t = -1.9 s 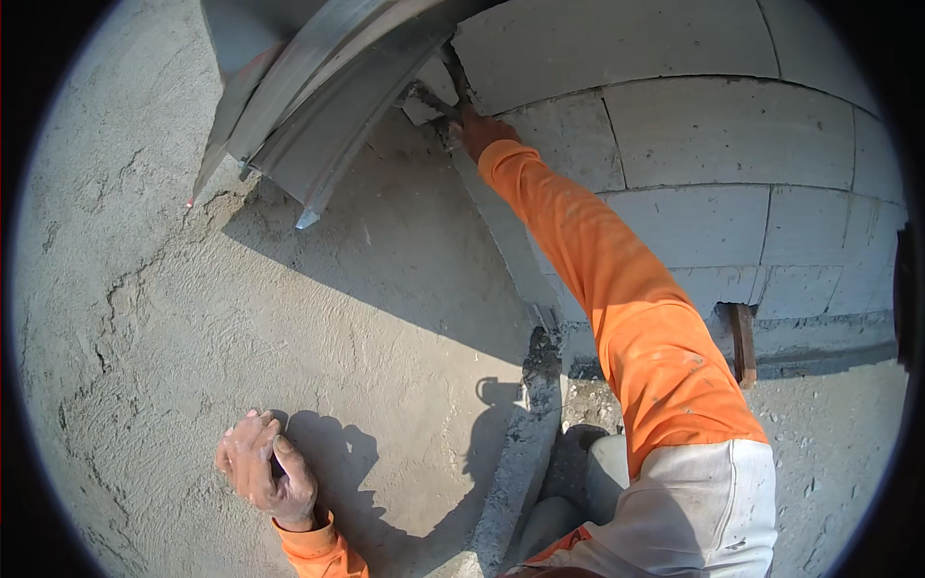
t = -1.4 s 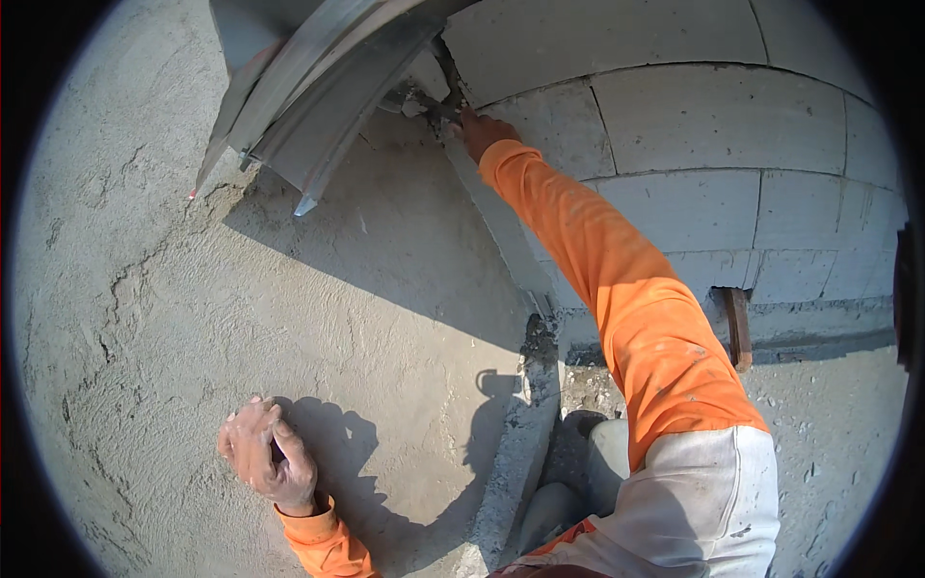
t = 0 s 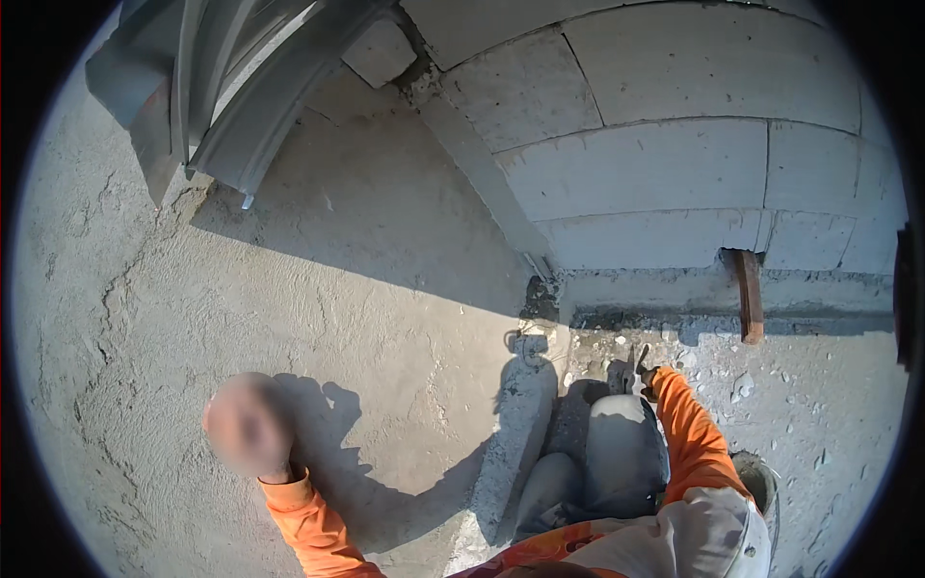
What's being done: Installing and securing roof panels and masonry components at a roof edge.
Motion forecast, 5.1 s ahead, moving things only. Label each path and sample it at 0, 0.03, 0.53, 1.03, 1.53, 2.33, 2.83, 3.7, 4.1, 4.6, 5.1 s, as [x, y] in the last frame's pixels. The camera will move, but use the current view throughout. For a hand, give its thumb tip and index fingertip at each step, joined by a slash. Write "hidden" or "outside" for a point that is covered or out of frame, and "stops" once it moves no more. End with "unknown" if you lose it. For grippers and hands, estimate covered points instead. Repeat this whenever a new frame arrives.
small metal hatchet: [637, 364] [640, 368] [660, 386] [679, 404] stops
small stone chip: hidden hidden hidden hidden hidden hidden hidden hidden hidden [736, 540] [588, 444]
left hand: [248, 393]/[254, 385] [248, 393]/[254, 385] [434, 375]/[428, 362] [449, 383]/[441, 365] [484, 378]/[474, 352] [597, 469]/[594, 435] [637, 510]/[622, 482] [610, 534]/[587, 506] [685, 533]/[693, 508] [717, 543]/[726, 530] [580, 453]/[588, 440]
right hand: [640, 365]/[639, 370] [643, 369]/[644, 374] [698, 343]/[699, 341] outside [736, 517]/[709, 508] outside [793, 557]/[804, 548] [796, 560]/[798, 555] [793, 559]/[794, 558] [744, 538]/[747, 530] [676, 461]/[686, 435]

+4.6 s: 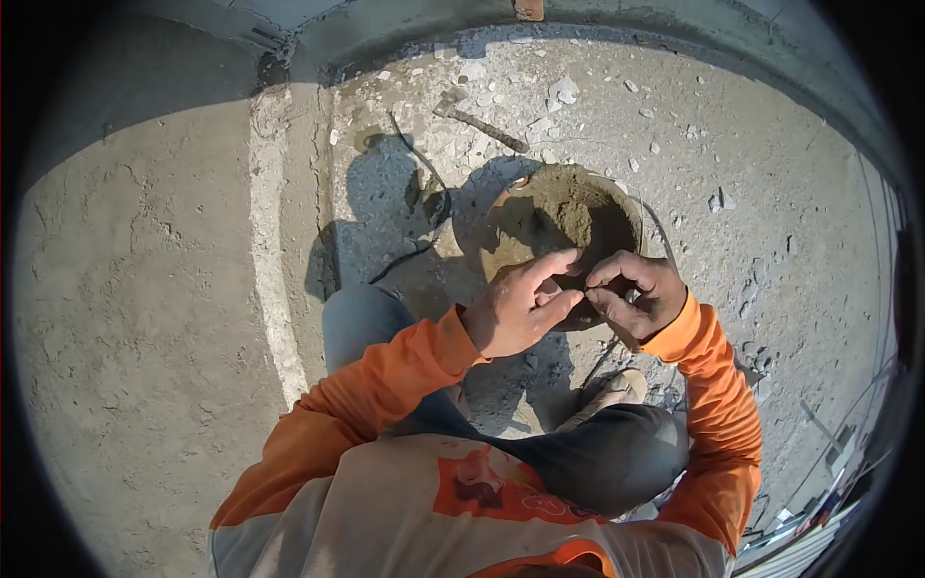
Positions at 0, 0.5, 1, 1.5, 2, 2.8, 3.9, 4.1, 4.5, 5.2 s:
small metal hatchet: [477, 124] [477, 124] [473, 125] [410, 75] [313, 14] hidden hidden hidden hidden hidden
small stone chip: [588, 289] [248, 181] [72, 182] hidden hidden hidden hidden hidden hidden hidden
left hand: [555, 295]/[566, 270] [247, 198]/[246, 176] [77, 177]/[72, 170] unknown
right hand: [605, 287]/[605, 272] [411, 164]/[425, 126] [514, 153]/[515, 135] [498, 161]/[511, 151] [317, 26]/[326, 35] unknown

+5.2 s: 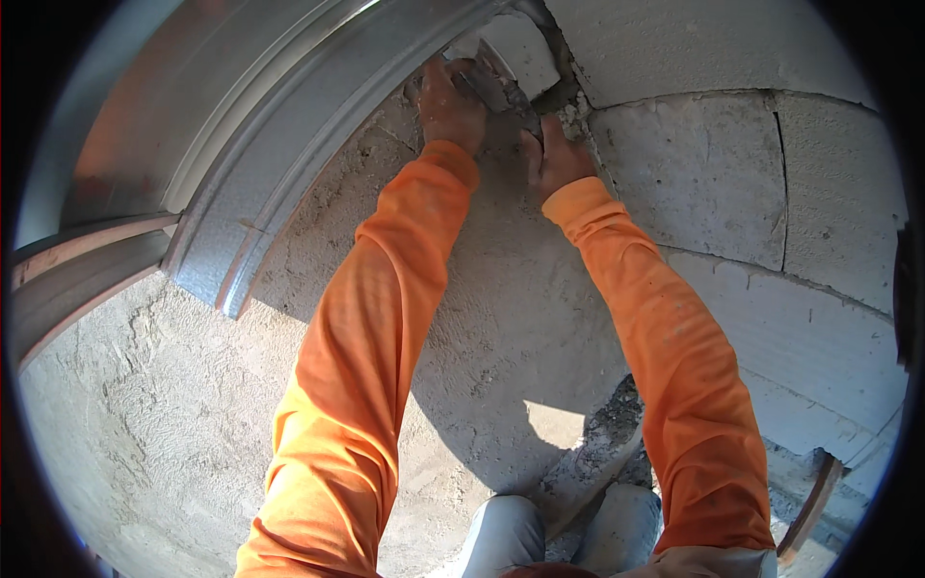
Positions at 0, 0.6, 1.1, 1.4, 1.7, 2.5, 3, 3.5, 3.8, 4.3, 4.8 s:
small metal hatchet: [510, 90] [500, 100] [524, 104] [509, 108] [492, 105] [656, 386] [689, 402] [776, 539] outside hidden hidden
left hand: [461, 86]/[447, 58] [461, 90]/[450, 59] [462, 93]/[455, 64] [457, 81]/[449, 65] [457, 80]/[448, 67] [532, 100]/[463, 33] [531, 94]/[460, 32] [534, 91]/[478, 41] [502, 91]/[463, 50] unknown
right hand: [522, 141]/[544, 140] [514, 147]/[537, 142] [516, 152]/[535, 149] [511, 160]/[533, 158] [501, 151]/[522, 152] [636, 416]/[642, 413] [664, 431]/[665, 434] [742, 545]/[736, 546] outside unknown

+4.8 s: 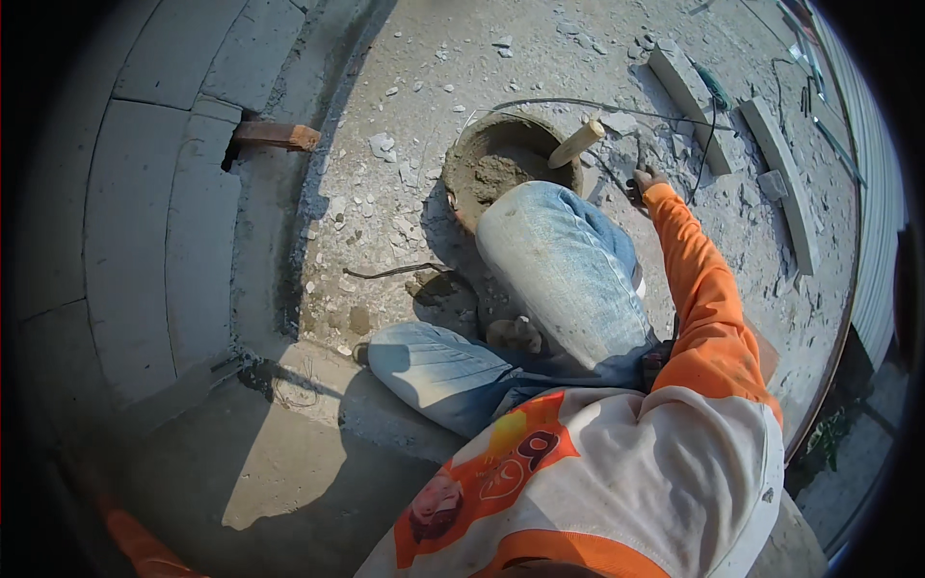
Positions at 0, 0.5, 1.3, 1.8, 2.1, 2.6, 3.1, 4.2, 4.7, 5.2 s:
mortar bucket with trowel: [512, 171] [512, 171] [522, 195] [633, 153] [715, 84] hidden hidden hidden hidden hidden
left hand: [71, 446]/[67, 440] [494, 112]/[463, 84] [560, 168]/[538, 191] [730, 120]/[701, 127] unknown
right hand: [632, 171]/[632, 177] [593, 75]/[597, 76] [670, 113]/[669, 110] [739, 115]/[694, 123] outside/[707, 27] unknown

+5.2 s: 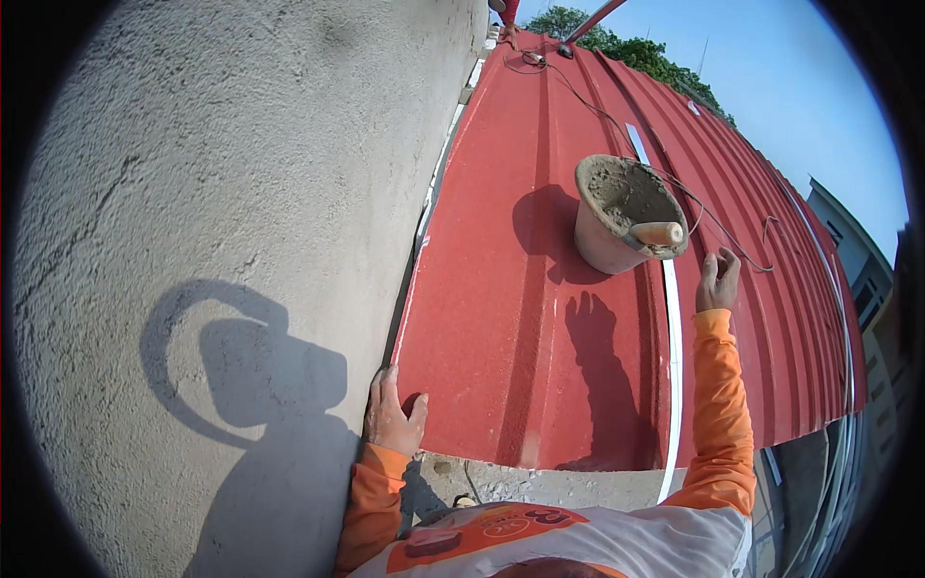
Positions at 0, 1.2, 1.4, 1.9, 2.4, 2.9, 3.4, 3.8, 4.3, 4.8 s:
left hand: [421, 397]/[394, 366] [412, 381]/[385, 359] [407, 377]/[376, 356] [375, 363]/[346, 357] [388, 354]/[360, 348] [386, 359]/[356, 353] [391, 364]/[363, 359] [384, 367]/[360, 366] unknown
right hand: [709, 255]/[722, 248] [636, 357]/[658, 335] [695, 361]/[715, 345] [708, 429]/[727, 411] [714, 432]/[732, 417] [722, 399]/[739, 384] [715, 400]/[736, 379] stops

